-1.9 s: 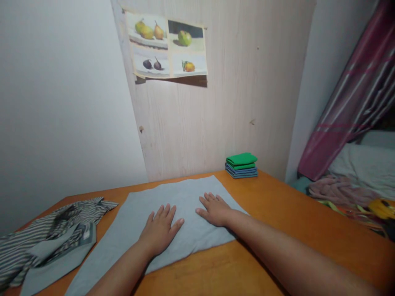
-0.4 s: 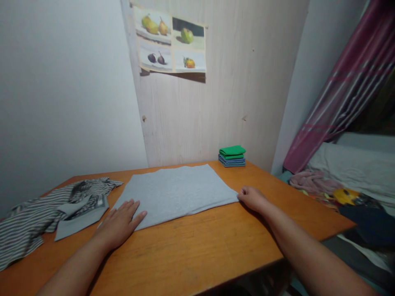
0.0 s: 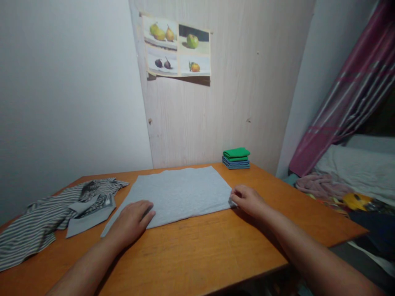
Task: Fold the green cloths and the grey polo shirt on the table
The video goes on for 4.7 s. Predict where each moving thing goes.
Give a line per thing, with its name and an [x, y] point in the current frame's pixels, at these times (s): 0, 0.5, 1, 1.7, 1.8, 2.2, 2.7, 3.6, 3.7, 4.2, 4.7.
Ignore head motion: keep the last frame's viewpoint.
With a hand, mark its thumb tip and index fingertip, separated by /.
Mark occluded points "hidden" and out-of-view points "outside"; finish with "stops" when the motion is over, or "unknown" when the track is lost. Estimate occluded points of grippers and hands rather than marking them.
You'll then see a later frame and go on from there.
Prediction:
left hand: [154, 212]/[153, 206] [187, 219]/[193, 218] [190, 223]/[199, 218] [192, 225]/[199, 219] [192, 225]/[198, 219] [192, 225]/[198, 220] [192, 225]/[198, 221] [212, 206]/[212, 197] [213, 206]/[212, 196] [213, 207]/[212, 197] [214, 206]/[207, 194]
right hand: [233, 196]/[233, 199] [217, 214]/[213, 216] [209, 219]/[203, 218] [225, 222]/[222, 204] [231, 219]/[229, 205] [225, 209]/[220, 207] [221, 215]/[216, 215] [219, 223]/[218, 219] [216, 207]/[218, 211] [209, 194]/[213, 189] [212, 197]/[217, 188]

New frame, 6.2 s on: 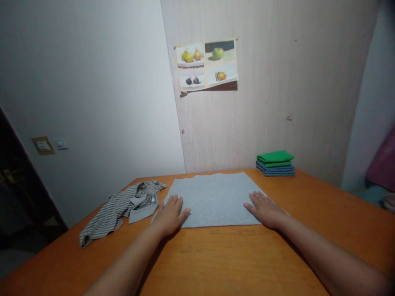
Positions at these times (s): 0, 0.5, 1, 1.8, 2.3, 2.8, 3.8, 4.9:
left hand: [188, 211]/[181, 201] [192, 215]/[186, 203] [191, 215]/[185, 203] [189, 216]/[183, 203] [189, 213]/[187, 205] [196, 225]/[197, 229] [185, 223]/[188, 220] [154, 224]/[151, 227]

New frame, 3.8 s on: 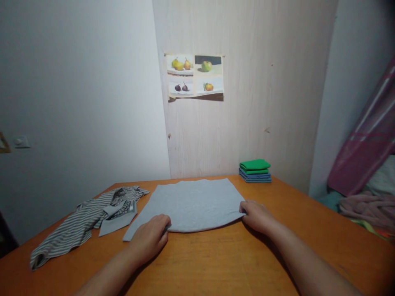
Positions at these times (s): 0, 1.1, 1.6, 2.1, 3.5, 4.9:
grey polo shirt: [196, 204] [189, 209] [187, 236] [193, 223] [199, 217] [196, 248]
left hand: [164, 233]/[168, 230] [128, 236]/[125, 240] [89, 278]/[88, 279] [132, 209]/[129, 212] [149, 205]/[148, 203] [110, 266]/[116, 270]
right hand: [248, 217]/[243, 214] [250, 208]/[252, 210] [282, 223]/[284, 222] [249, 198]/[247, 196] [244, 194]/[247, 198] [280, 225]/[278, 232]

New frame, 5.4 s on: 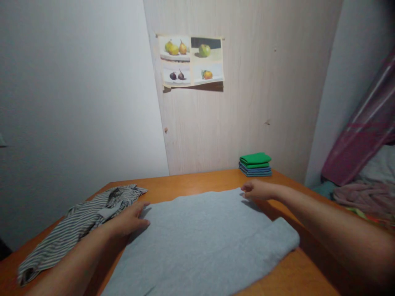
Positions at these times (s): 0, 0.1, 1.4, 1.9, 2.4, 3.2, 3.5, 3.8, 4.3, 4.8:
grey polo shirt: [197, 243] [197, 239] [193, 151] [201, 207] [203, 210] [206, 224] [206, 224] [206, 224] [206, 220] [206, 219]
left hand: [146, 222]/[149, 205] [149, 222]/[152, 203] [148, 149]/[147, 151] [150, 235]/[158, 236] [141, 251]/[154, 242] [150, 256]/[140, 270] [172, 221]/[169, 225] [192, 210]/[187, 206] [193, 224]/[186, 210] [184, 256]/[191, 247]
right hand: [245, 199]/[243, 196] [240, 203]/[235, 193] [238, 137]/[238, 136] [259, 220]/[256, 221] [277, 235]/[268, 233] [273, 236]/[286, 244] [246, 209]/[249, 214] [227, 202]/[227, 203] [230, 215]/[229, 206] [246, 235]/[243, 238]

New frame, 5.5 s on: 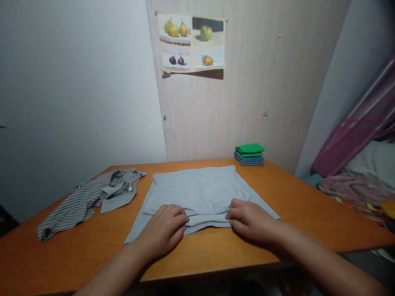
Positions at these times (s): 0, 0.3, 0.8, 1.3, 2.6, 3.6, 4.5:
left hand: [183, 228]/[190, 226] [175, 216]/[178, 218] [162, 222]/[169, 220] [147, 215]/[152, 210] [146, 212]/[146, 217] [166, 216]/[160, 224] [177, 220]/[182, 220]
right hand: [235, 221]/[231, 223] [233, 210]/[230, 213] [198, 219]/[195, 221] [195, 234]/[189, 225] [196, 226]/[189, 227] [196, 229]/[192, 234] [220, 173]/[222, 184]

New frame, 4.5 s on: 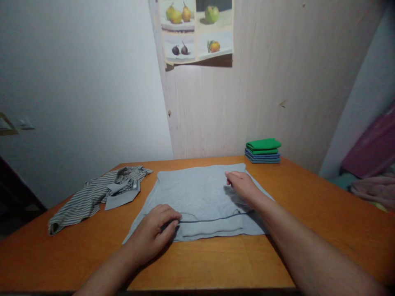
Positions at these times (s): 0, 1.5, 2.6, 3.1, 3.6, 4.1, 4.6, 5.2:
grey polo shirt: [204, 199] [200, 190] [196, 187] [202, 201] [201, 201] [203, 212] [206, 218] [204, 216]
left hand: [176, 223]/[183, 223] [222, 225]/[234, 217] [212, 205]/[217, 199] [139, 214]/[133, 222] [134, 217]/[135, 222] [123, 237]/[124, 239] [118, 241]/[119, 246] [148, 200]/[148, 202]
right hand: [226, 172]/[229, 185] [251, 185]/[251, 184] [265, 189]/[272, 192] [276, 203]/[281, 209] [275, 202]/[282, 213] [296, 224]/[302, 228] [298, 232]/[315, 241] [272, 201]/[280, 204]

